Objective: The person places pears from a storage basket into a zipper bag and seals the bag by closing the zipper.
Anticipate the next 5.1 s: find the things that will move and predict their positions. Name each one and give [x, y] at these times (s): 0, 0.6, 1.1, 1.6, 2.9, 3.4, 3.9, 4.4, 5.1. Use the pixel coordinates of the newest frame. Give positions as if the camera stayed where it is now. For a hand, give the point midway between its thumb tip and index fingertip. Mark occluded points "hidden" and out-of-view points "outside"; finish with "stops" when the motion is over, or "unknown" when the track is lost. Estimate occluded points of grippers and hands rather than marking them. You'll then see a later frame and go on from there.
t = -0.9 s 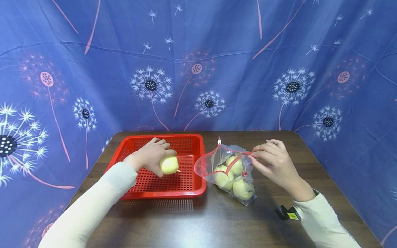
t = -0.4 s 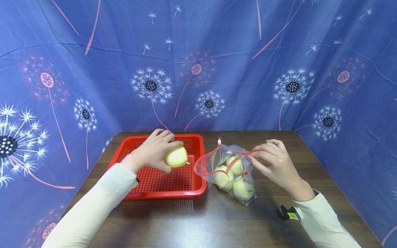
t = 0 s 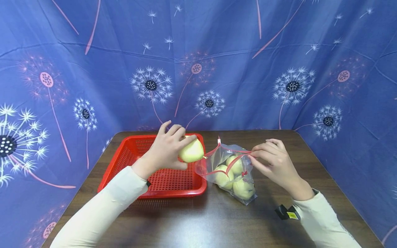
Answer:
pale yellow pear: [192, 149] [212, 159] [218, 168] [221, 175] [219, 178] [219, 178] [219, 178] [219, 178] [233, 175]
clear zipper bag of pears: [230, 172] [231, 174] [233, 173] [232, 173] [229, 173] [229, 172] [227, 170] [226, 168] [236, 164]
left hand: [194, 152] [217, 162] [224, 170] [220, 172] [221, 145] [220, 144] stops
right hand: [255, 158] [253, 158] [251, 158] [253, 158] [252, 159] [252, 161] [237, 178] [235, 192] [260, 178]

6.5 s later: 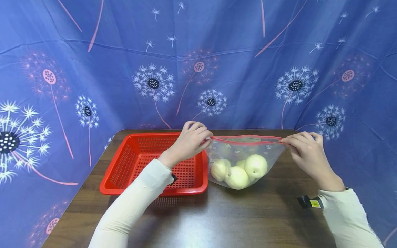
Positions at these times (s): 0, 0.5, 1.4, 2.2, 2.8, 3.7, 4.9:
pale yellow pear: [256, 166] [257, 167] [257, 182] [257, 182] [257, 182] [254, 171] [250, 173]
clear zipper bag of pears: [243, 161] [242, 161] [242, 173] [243, 175] [242, 171] stops
left hand: [216, 140] [212, 143] [222, 151] [224, 152] [216, 149] [209, 147] [203, 149]
right hand: [290, 145] [289, 145] [242, 151] [234, 152] [249, 152] [275, 154] [289, 161]

